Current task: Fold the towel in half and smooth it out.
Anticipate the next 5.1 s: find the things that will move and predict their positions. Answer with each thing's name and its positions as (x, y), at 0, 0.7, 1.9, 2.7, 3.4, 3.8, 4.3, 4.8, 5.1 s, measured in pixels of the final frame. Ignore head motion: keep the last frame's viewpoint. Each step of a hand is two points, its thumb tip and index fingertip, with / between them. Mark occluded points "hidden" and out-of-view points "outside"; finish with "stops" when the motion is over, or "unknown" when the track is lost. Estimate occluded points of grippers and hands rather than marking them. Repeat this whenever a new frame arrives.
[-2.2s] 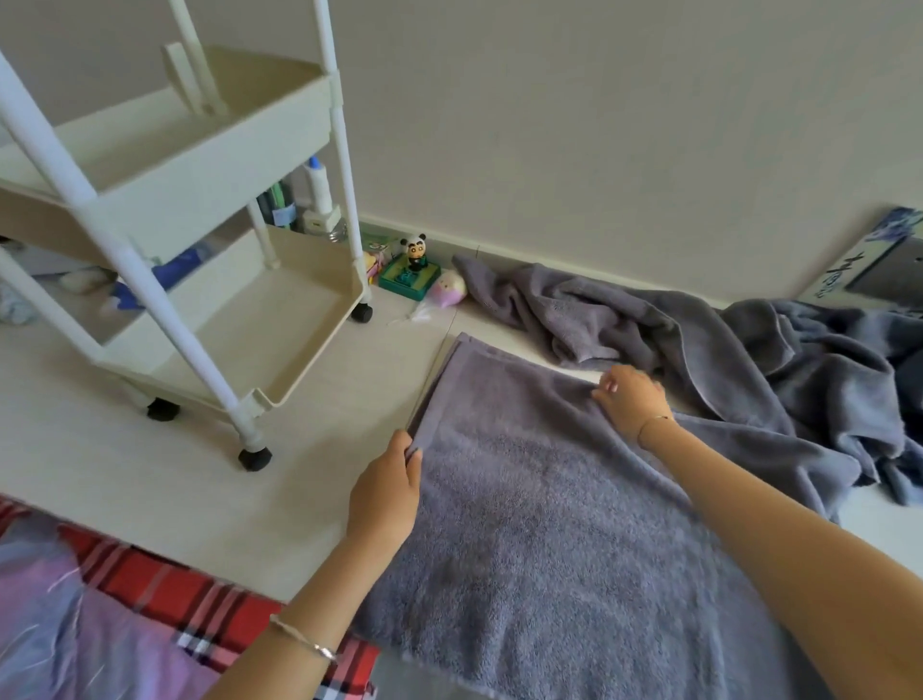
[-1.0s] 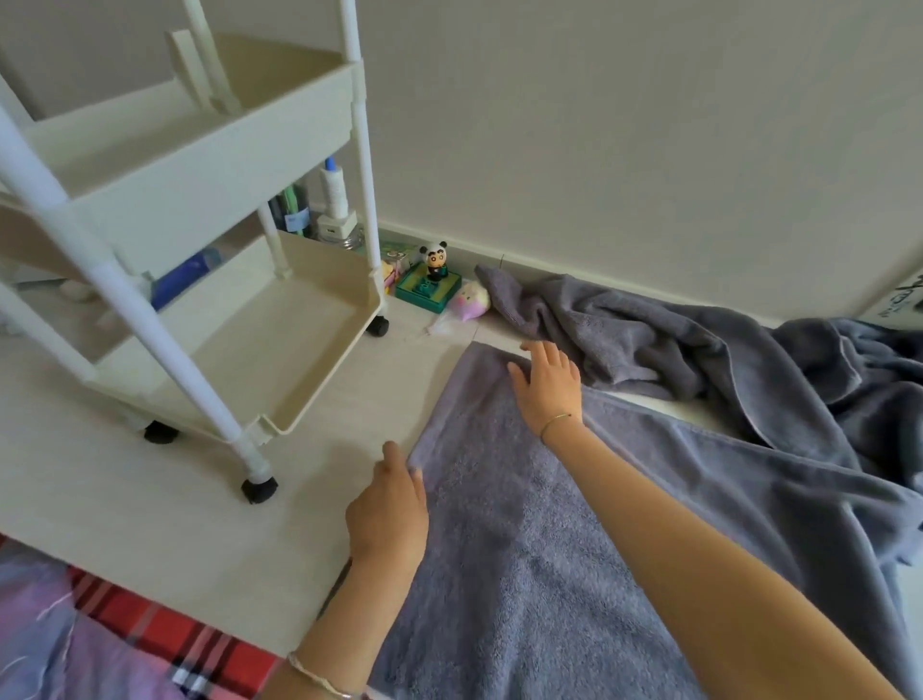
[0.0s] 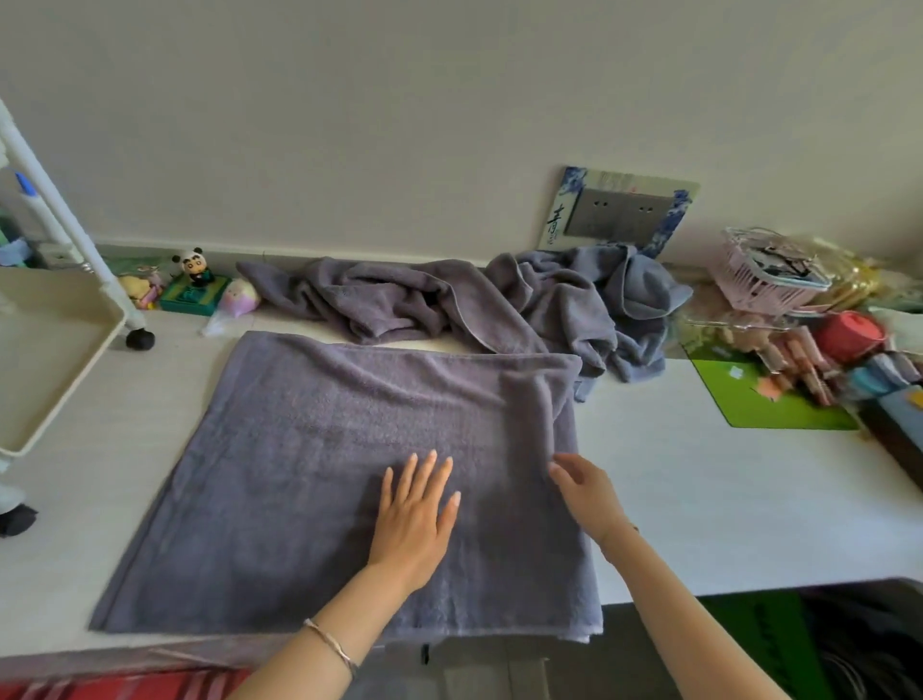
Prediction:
gray-purple towel: (368, 476) (374, 475) (389, 479) (402, 490) (388, 479) (382, 484) (385, 484) (401, 479) (404, 482)
left hand: (451, 500)/(447, 448) (466, 506)/(454, 486) (528, 561)/(513, 503) (541, 585)/(527, 516) (491, 532)/(464, 468) (485, 508)/(466, 486) (503, 434)/(482, 402) stops
right hand: (551, 466)/(547, 459) (570, 504)/(577, 513) (655, 609)/(616, 638) (681, 628)/(649, 635) (604, 512)/(617, 474) (574, 525)/(577, 480) (576, 398)/(586, 374) (572, 360)/(585, 365) (521, 412)/(508, 397)

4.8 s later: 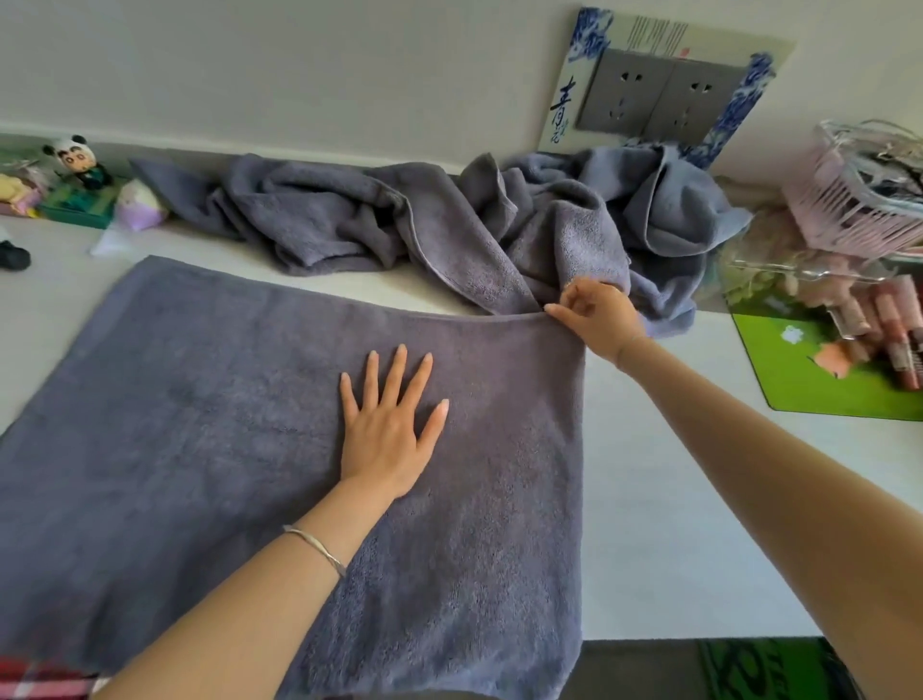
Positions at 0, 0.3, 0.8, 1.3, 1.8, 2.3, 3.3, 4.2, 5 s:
gray-purple towel: (303, 455) (303, 460) (297, 468) (326, 424) (324, 428) (310, 439) (298, 435) (165, 415) (264, 446)
left hand: (442, 401)/(423, 351) (440, 396)/(425, 351) (381, 390)/(367, 346) (399, 367)/(379, 326) (347, 467)/(341, 418) (176, 469)/(141, 429) (249, 527)/(266, 441) outside/(91, 441) (130, 519)/(135, 488)
right hand: (550, 307)/(567, 315) (468, 377)/(458, 353) (571, 391)/(585, 393) (568, 287)/(579, 278) (407, 480)/(427, 426) (399, 518)/(435, 450) (569, 492)/(608, 474) outside/(32, 365) (373, 426)/(403, 416)

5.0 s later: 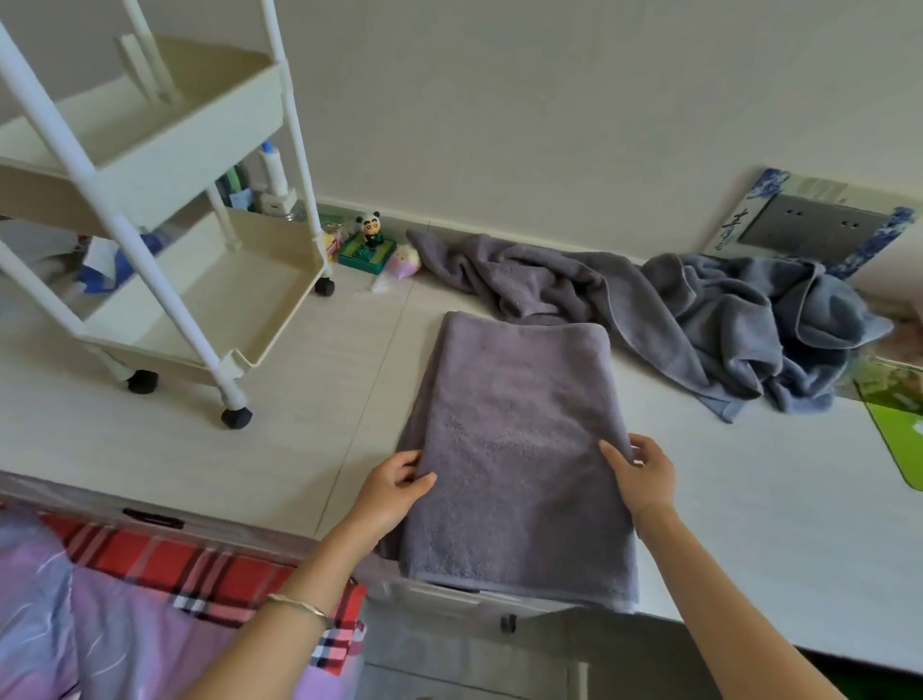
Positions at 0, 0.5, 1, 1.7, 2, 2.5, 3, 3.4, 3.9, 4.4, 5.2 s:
gray-purple towel: (519, 445) (541, 456) (532, 500) (544, 480) (528, 466) (532, 463) (524, 428) (519, 424) (517, 432) (531, 441) (561, 449)
left hand: (431, 478)/(426, 458) (460, 479)/(458, 472) (441, 424)/(446, 413) (423, 434)/(418, 422) (398, 398)/(394, 406) (414, 387)/(399, 395) (508, 413)/(490, 378) (489, 454)/(474, 421) (444, 472)/(429, 438) (441, 518)/(426, 458) (484, 547)/(485, 471)
right hand: (601, 445)/(616, 442) (548, 419)/(557, 404) (539, 501)/(545, 482) (612, 392)/(606, 384) (593, 366)/(602, 372) (609, 370)/(623, 367) (628, 378)/(636, 370) (528, 457)/(525, 424) (650, 488)/(650, 449) (437, 556)/(443, 493) (530, 602)/(510, 540)

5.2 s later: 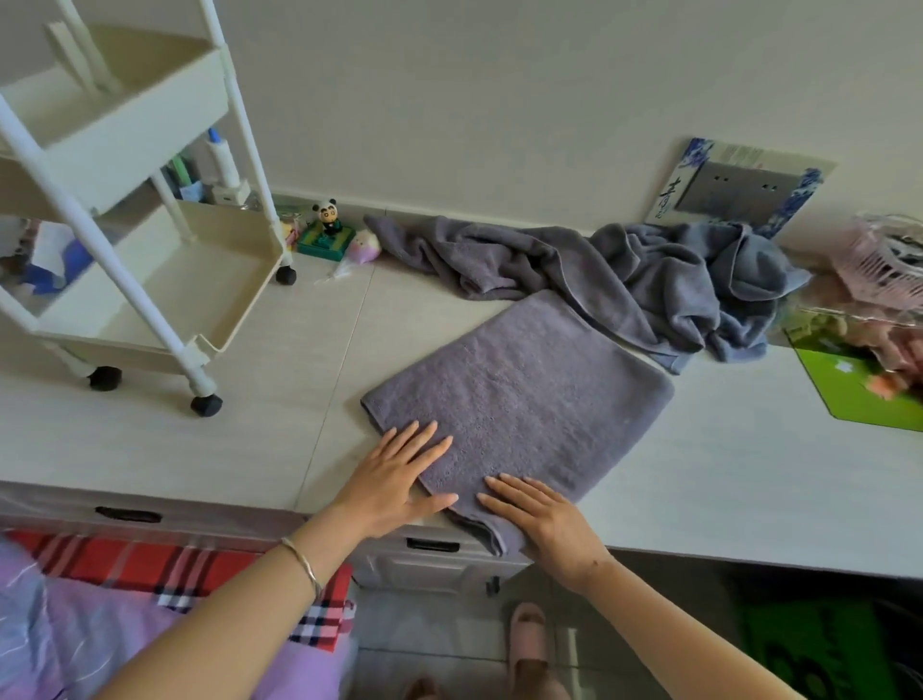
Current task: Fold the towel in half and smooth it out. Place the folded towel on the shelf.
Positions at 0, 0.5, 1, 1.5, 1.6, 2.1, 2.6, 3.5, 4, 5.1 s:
gray-purple towel: (519, 404) (556, 404) (575, 421) (575, 418) (570, 422) (573, 419) (565, 428) (567, 431) (534, 311) outside
left hand: (453, 497)/(451, 432) (446, 425)/(433, 429) (510, 373)/(489, 387) (485, 394)/(475, 404) (484, 397)/(474, 407) (540, 372)/(525, 349) (547, 404)/(520, 368) (523, 415)/(465, 417) (450, 315)/(447, 310) outside
right hand: (501, 546)/(479, 492) (621, 434)/(625, 462) (677, 407)/(659, 425) (659, 438)/(659, 467) (657, 435)/(659, 465) (626, 397)/(631, 380) (602, 423)/(616, 392) (643, 462)/(652, 479) (636, 324)/(620, 322) outside

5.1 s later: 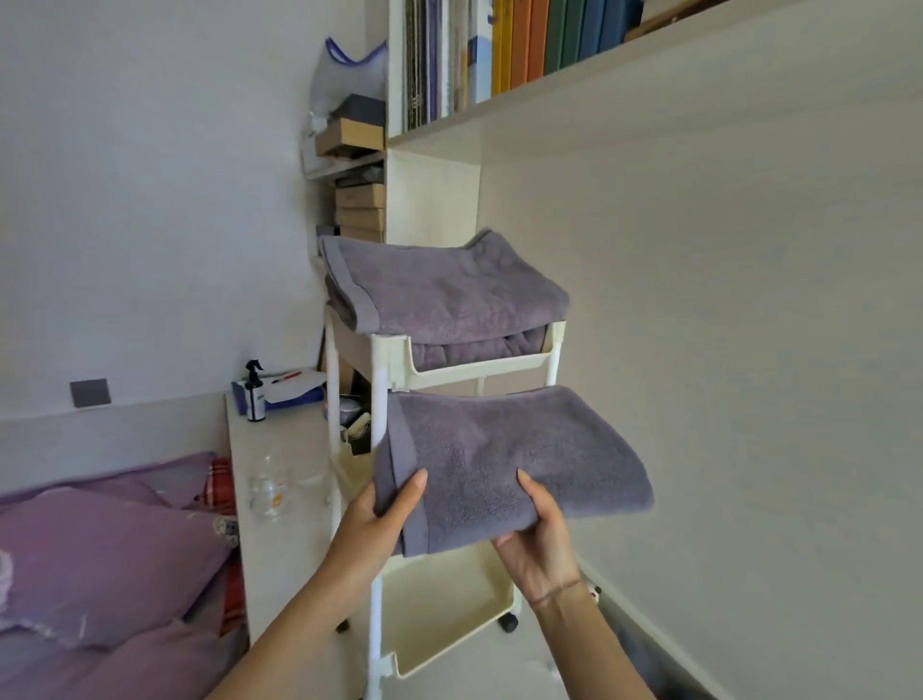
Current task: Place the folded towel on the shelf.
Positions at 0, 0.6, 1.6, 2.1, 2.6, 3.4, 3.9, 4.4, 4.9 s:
gray-purple towel: (508, 465) (497, 449) (445, 445) (430, 430) (428, 444) (431, 447) (428, 457) stops
left hand: (425, 474)/(422, 467) (391, 405)/(401, 393) (362, 365)/(330, 343) (346, 371)/(326, 345) (351, 373)/(331, 347) (418, 479)/(421, 443) (442, 485)/(417, 501) (435, 480)/(412, 502) (431, 479)/(409, 494)
right hand: (509, 470)/(487, 454) (489, 455)/(474, 438) (427, 453)/(420, 436) (418, 437)/(402, 429) (422, 440)/(419, 441) (456, 457)/(453, 461) (460, 439)/(465, 457) (412, 435)/(431, 448) (426, 425)/(429, 415)

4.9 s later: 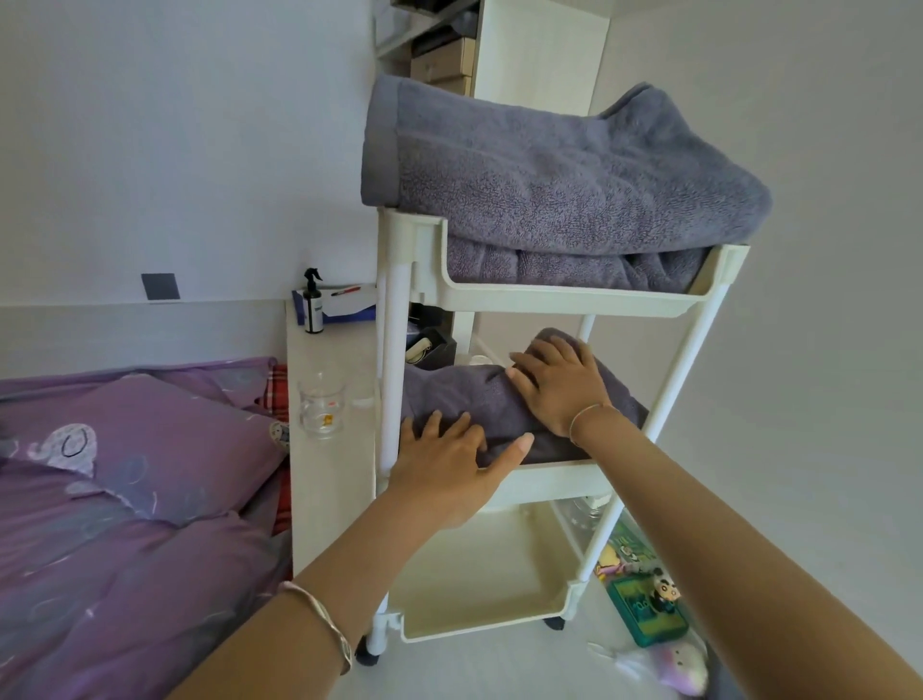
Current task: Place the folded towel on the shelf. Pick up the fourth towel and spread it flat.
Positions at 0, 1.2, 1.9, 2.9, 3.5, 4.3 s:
gray-purple towel: (505, 407) (513, 411) (573, 420) hidden hidden hidden
left hand: (517, 443)/(482, 453) (513, 457)/(484, 432) outside unknown
right hand: (510, 368)/(512, 355) (586, 494)/(580, 449) unknown

